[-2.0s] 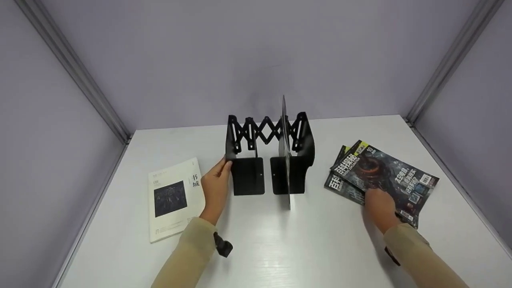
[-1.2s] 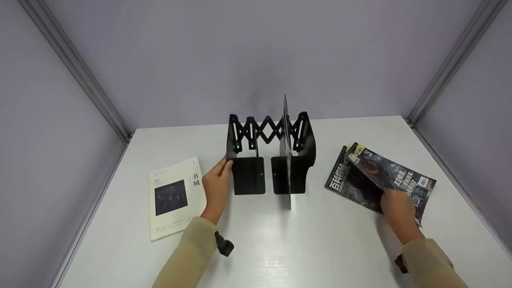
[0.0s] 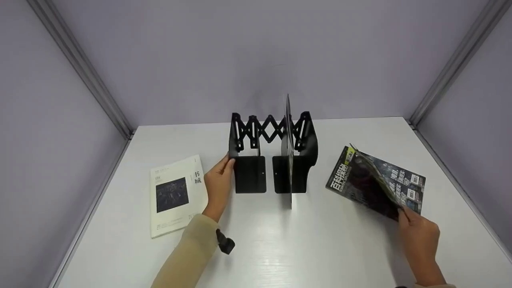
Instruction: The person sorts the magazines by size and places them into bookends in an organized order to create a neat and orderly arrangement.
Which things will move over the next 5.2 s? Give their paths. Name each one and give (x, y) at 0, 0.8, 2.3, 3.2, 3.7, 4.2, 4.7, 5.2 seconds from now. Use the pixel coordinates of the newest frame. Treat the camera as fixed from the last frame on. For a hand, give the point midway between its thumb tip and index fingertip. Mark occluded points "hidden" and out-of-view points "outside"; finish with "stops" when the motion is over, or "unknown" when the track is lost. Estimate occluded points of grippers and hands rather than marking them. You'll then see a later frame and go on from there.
dark-covered magazine with green and purple back: (382, 181) (380, 177) (376, 184) (362, 186) (339, 176) (326, 168) (317, 158) (309, 151)
right hand: (401, 206) (404, 206) (410, 212) (398, 217) (373, 207) (356, 196) (340, 186) (326, 177)

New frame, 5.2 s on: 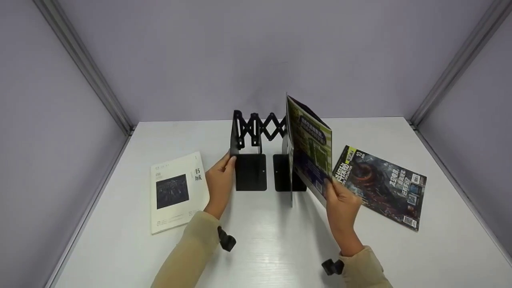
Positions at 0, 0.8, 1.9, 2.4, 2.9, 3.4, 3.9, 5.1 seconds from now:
dark-covered magazine with green and purple back: (310, 150) (302, 146) (291, 146) (289, 147) stops
right hand: (327, 176) (311, 171) (294, 177) (291, 177) (288, 178) stops

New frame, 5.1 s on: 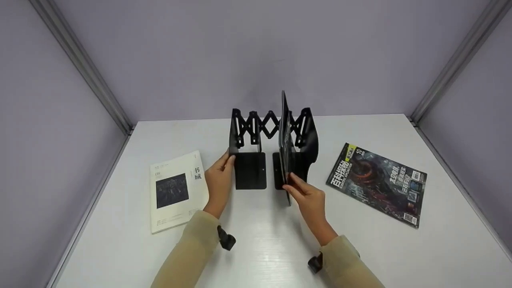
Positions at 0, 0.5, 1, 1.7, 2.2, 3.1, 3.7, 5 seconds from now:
right hand: (287, 179) (296, 180) (318, 181) (347, 185) (365, 192) (374, 200) (374, 202) (377, 207)

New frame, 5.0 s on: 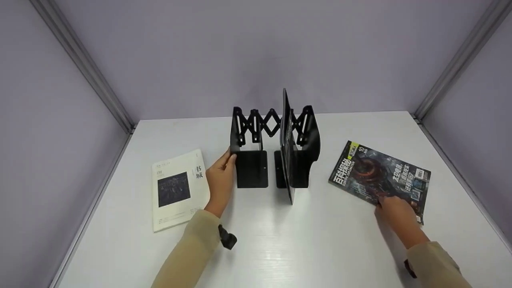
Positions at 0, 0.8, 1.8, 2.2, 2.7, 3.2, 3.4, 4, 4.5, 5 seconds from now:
dark-covered magazine with green and purple back: (382, 179) (386, 179) (388, 178) (383, 177) (377, 173) (378, 174) (379, 177) (370, 190) (367, 198) (355, 198)
left hand: (234, 150) (231, 161) stops
right hand: (379, 205) (380, 196) (392, 196) (396, 197) (402, 203) (405, 204) (406, 208) (404, 223) (407, 231) (394, 232)

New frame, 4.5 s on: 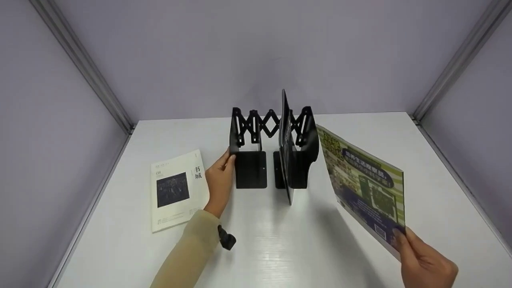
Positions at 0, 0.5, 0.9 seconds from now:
dark-covered magazine with green and purple back: (364, 189) (352, 188) (341, 178)
right hand: (402, 225) (390, 225) (371, 213)

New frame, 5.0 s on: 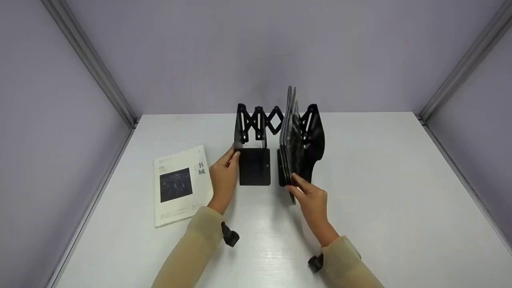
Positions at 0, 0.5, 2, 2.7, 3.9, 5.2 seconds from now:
left hand: (238, 147) (238, 147) (238, 148) (209, 153) (159, 186) (167, 190)
right hand: (290, 179) (305, 173) (320, 147) stops

